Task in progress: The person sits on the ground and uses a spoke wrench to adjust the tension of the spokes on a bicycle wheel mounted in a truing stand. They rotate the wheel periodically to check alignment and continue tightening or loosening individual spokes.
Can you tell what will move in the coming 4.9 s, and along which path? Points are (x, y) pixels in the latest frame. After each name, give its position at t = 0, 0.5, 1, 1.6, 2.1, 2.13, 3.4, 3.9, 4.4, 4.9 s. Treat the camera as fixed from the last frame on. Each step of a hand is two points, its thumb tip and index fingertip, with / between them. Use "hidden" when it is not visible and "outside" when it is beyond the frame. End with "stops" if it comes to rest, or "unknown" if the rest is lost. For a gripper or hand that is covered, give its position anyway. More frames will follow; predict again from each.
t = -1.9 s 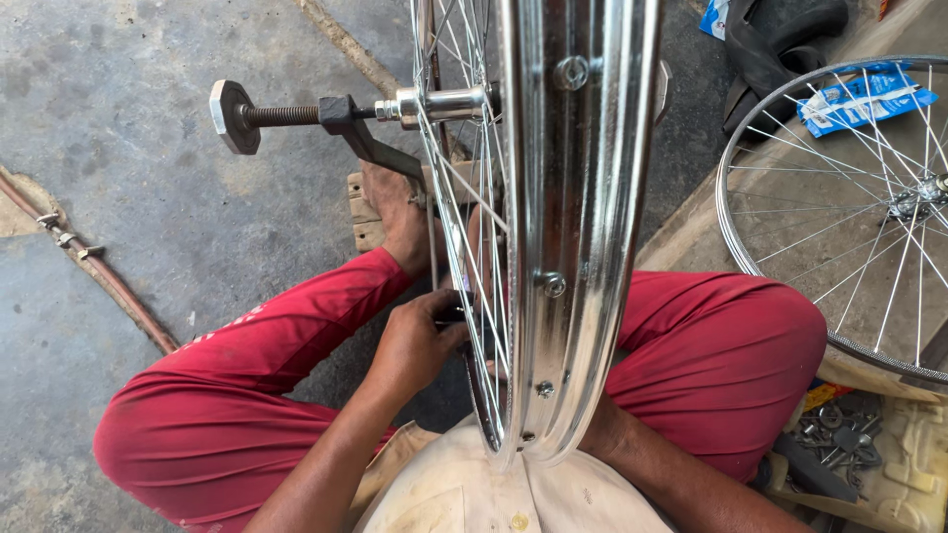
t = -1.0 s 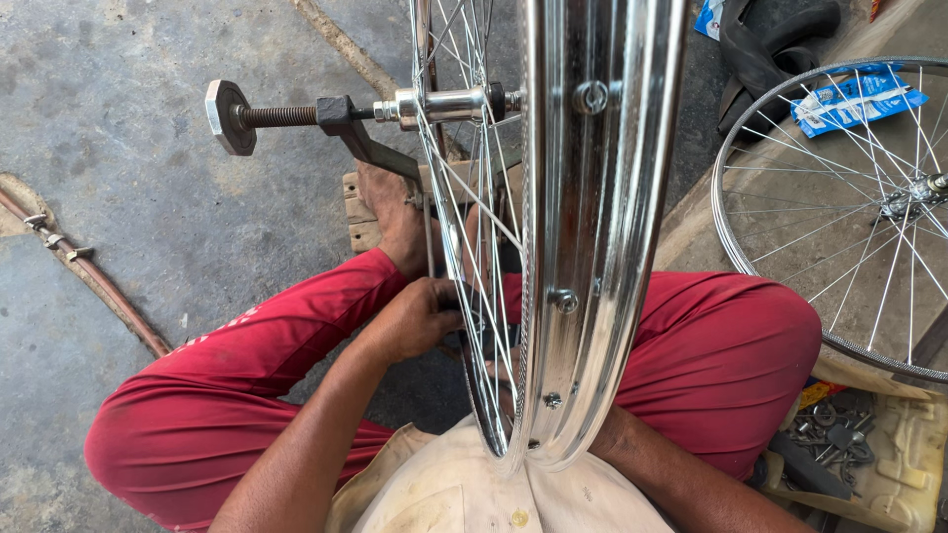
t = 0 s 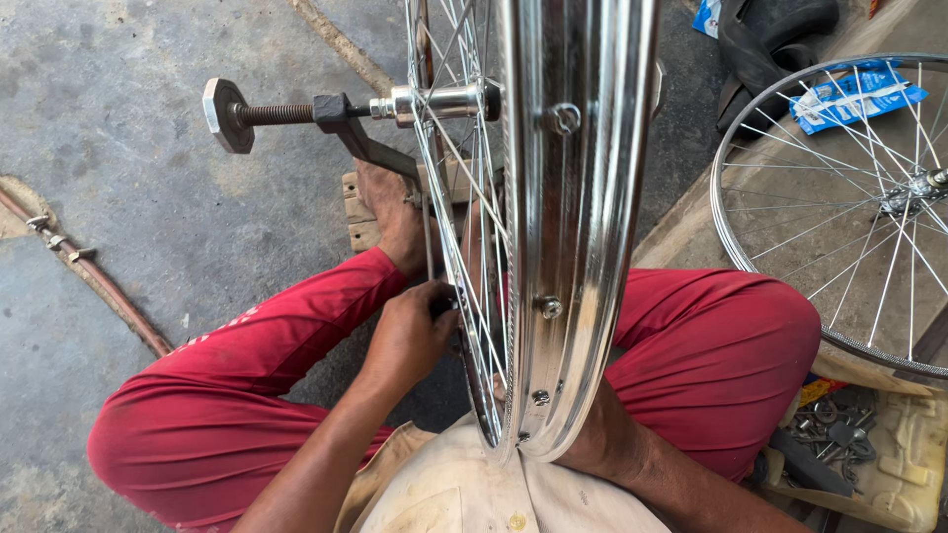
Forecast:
chrome spoked bicycle wheel: (539, 207) (548, 206) (540, 209) (542, 205) (545, 206) (544, 206) (556, 210) (572, 212) (562, 212) (528, 205)
small round metal spoke wrench: (449, 303) (449, 301) (445, 296) (440, 289) (394, 323) (393, 324) (453, 326) (455, 323) (458, 331) (440, 292)
left hand: (453, 312)/(451, 292) (462, 315)/(454, 293) (456, 319)/(457, 292) (436, 289)/(439, 270) (393, 319)/(397, 302) (393, 319)/(396, 302) (455, 342)/(452, 327) (468, 342)/(452, 319) (465, 346)/(477, 318) (443, 299)/(437, 276)
right hand: (507, 416)/(504, 395) (516, 421)/(508, 396) (514, 422)/(508, 396) (517, 428)/(510, 397) (556, 486)/(557, 442) (557, 489)/(559, 441) (513, 435)/(502, 400) (517, 426)/(499, 393) (518, 441)/(509, 400) (509, 441)/(502, 415)

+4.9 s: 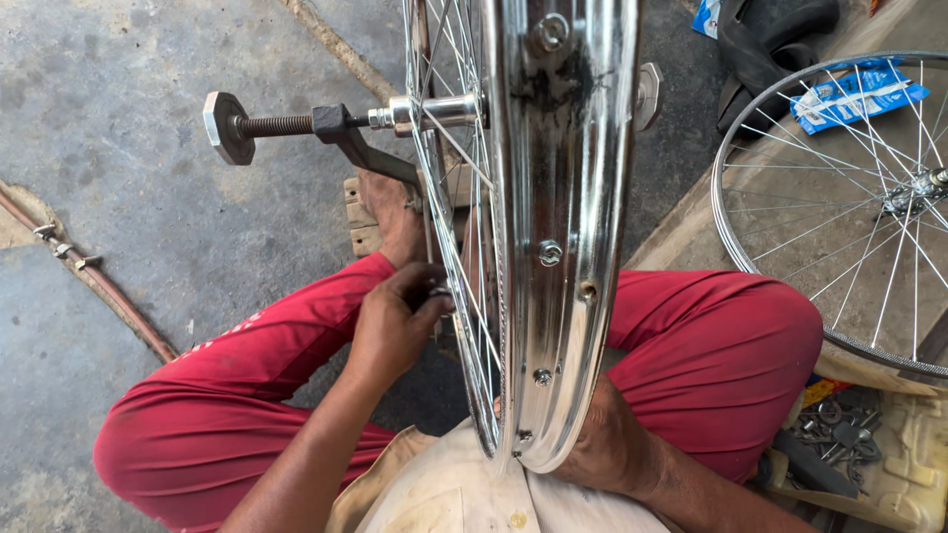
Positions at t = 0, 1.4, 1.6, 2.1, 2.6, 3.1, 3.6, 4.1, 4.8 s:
chrome spoked bicycle wheel: (527, 210) (550, 212) (551, 209) (546, 209) (531, 207) (575, 211) (572, 212) (560, 211) (559, 212)
small round metal spoke wrench: (441, 296) hidden (462, 323) (474, 378) (449, 350) (455, 325) (460, 329) stops
left hand: (444, 303)/(438, 280) (473, 327)/(462, 312) (484, 338)/(486, 312) (481, 399)/(483, 392) (476, 349)/(472, 327) (458, 337)/(451, 318) (466, 341)/(468, 319) (471, 342)/(479, 329) (463, 348)/(462, 326)
right hand: (510, 445)/(504, 419) (512, 453)/(513, 414) (514, 467)/(513, 421) (518, 460)/(513, 423) (515, 421)/(509, 395) (517, 421)/(499, 387) (520, 424)/(502, 387) (517, 438)/(514, 405) (514, 431)/(505, 391)

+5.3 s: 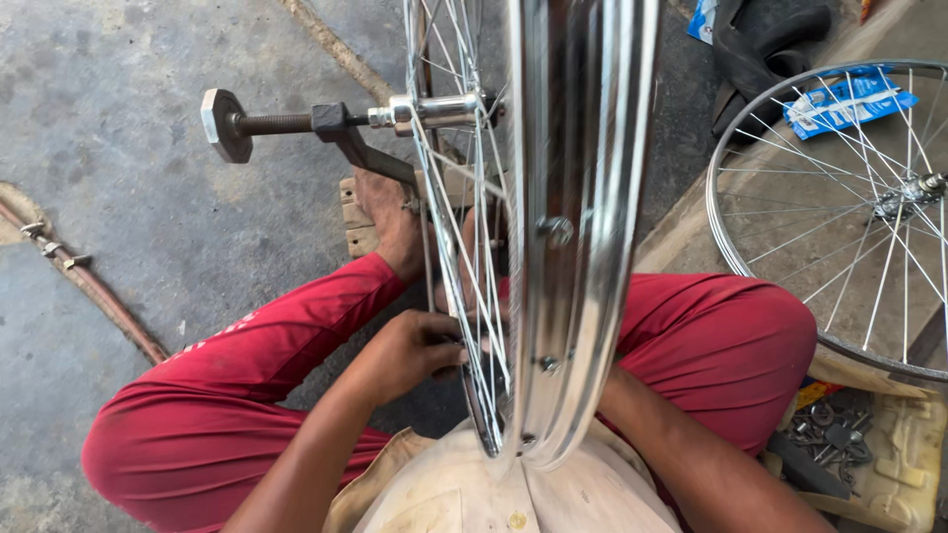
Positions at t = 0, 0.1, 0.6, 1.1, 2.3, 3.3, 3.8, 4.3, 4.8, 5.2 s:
chrome spoked bicycle wheel: (539, 210) (533, 208) (519, 213) (543, 210) (537, 210) (514, 207) (515, 209) (515, 208) stops
small round metal spoke wrench: (459, 345) (459, 344) (460, 342) hidden hidden (472, 383) (458, 350) (469, 368) (479, 386) (456, 330)
left hand: (468, 357)/(471, 353) (440, 361)/(436, 337) (465, 425)/(461, 392) (474, 432)/(466, 398) (479, 450)/(471, 415) (486, 463)/(467, 431) (464, 414)/(462, 386) (462, 408)/(460, 371) (486, 476)/(472, 436) (464, 408)/(461, 377)
right hand: (518, 345)/(491, 324) (518, 316)/(486, 299) (507, 293)/(455, 291) (518, 285)/(481, 289) (495, 244)/(463, 242) (512, 307)/(443, 354) (497, 361)/(458, 345) (501, 296)/(462, 286) (525, 288)/(479, 297) (468, 339)/(450, 318)

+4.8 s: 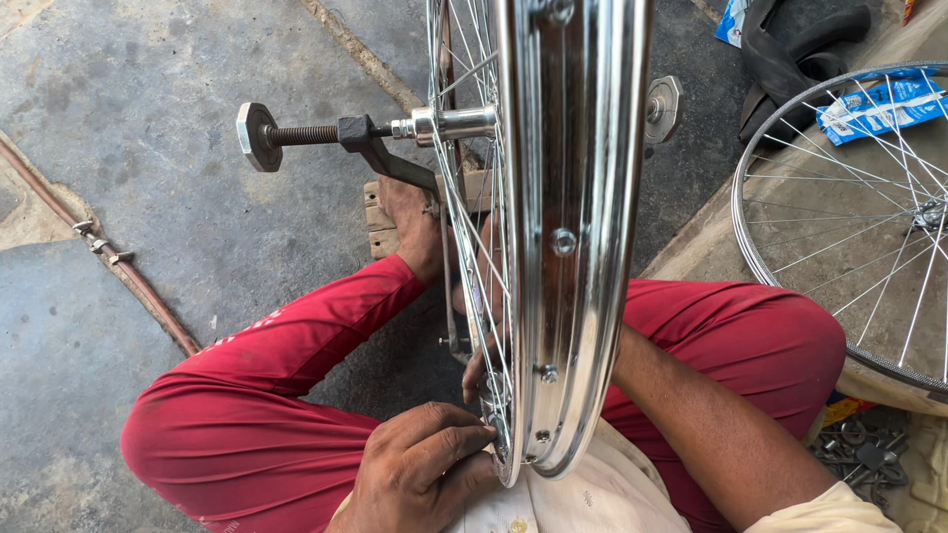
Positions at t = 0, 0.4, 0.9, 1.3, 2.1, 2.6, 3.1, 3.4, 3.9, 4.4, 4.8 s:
small round metal spoke wrench: (495, 388) (473, 332) hidden hidden hidden hidden (463, 347) (475, 343) (482, 363) (489, 386) (475, 354)
left hand: (499, 477)/(485, 437) (479, 410)/(477, 379) (476, 394)/(471, 359) (478, 391)/(471, 358) (476, 398)/(471, 365) (475, 394)/(471, 361) (473, 361)/(463, 338) (489, 356)/(495, 352) (483, 349)/(476, 322) (490, 407)/(511, 388) (487, 368)/(483, 342)
right hand: (542, 293)/(496, 300) (484, 341)/(468, 321) (520, 330)/(494, 338) (517, 310)/(491, 319) (500, 348)/(482, 360) (495, 351)/(481, 364) (502, 302)/(494, 300) (554, 338)/(553, 321) (555, 322)/(548, 331) (556, 313)/(545, 324) (551, 319)/(538, 329)

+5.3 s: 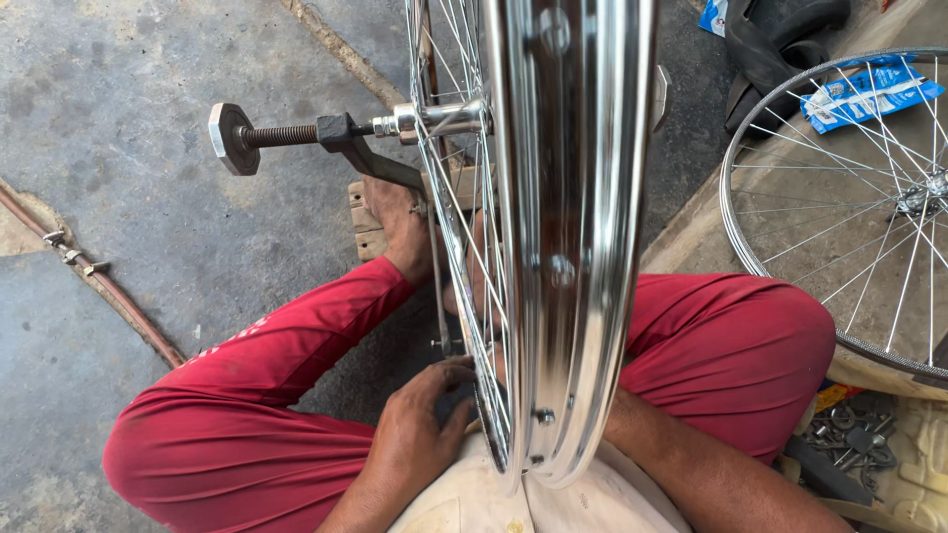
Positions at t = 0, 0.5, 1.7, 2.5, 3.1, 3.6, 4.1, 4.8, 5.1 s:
chrome spoked bicycle wheel: (536, 216) (541, 216) (542, 213) (535, 218) (547, 217) (573, 218) (583, 218) (561, 213) (560, 210)
small round metal spoke wrench: hidden hidden (452, 337) (470, 356) (444, 339) (463, 324) (465, 333) (444, 305) (456, 312)
left hand: (467, 408)/(466, 374) (475, 430)/(471, 401) (463, 350)/(455, 326) (485, 372)/(489, 349) (449, 350)/(440, 317) (470, 339)/(460, 320) (475, 343)/(465, 320) (438, 302)/(437, 287) (455, 315)/(452, 300)
right hand: (524, 381)/(519, 394) (510, 340)/(504, 354) (500, 292)/(498, 309) (558, 335)/(556, 333) (537, 416)/(516, 405) (538, 385)/(503, 382) (542, 407)/(509, 395) (524, 440)/(512, 403) (523, 446)/(523, 413)

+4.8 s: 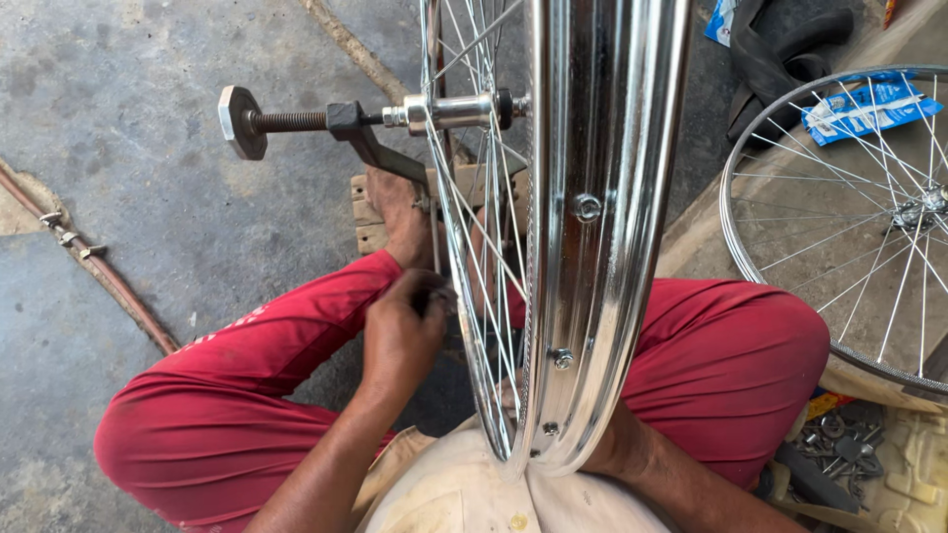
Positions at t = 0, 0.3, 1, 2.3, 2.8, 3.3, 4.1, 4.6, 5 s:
chrome spoked bicycle wheel: (563, 213) (562, 209) (572, 213) (550, 213) (576, 219) (582, 222) (560, 217) stops
small round metal spoke wrench: (443, 301) (454, 309) (458, 312) (453, 301) (466, 316) (467, 326) (467, 345) (453, 295) (436, 280)
left hand: (437, 298)/(437, 282) (453, 312)/(451, 297) (471, 328)/(459, 304) (463, 305)/(462, 287) (462, 317)/(476, 307) (474, 330)/(476, 309) (474, 359)/(491, 354) (458, 301)/(463, 280) (443, 290)/(440, 268)
right hand: (519, 438)/(507, 400) (517, 443)/(518, 410) (515, 456)/(515, 418) (512, 433)/(513, 403) (525, 449)/(513, 404) (522, 454)/(515, 407) (524, 481)/(523, 441) (520, 431)/(503, 390) (520, 443)/(515, 405)

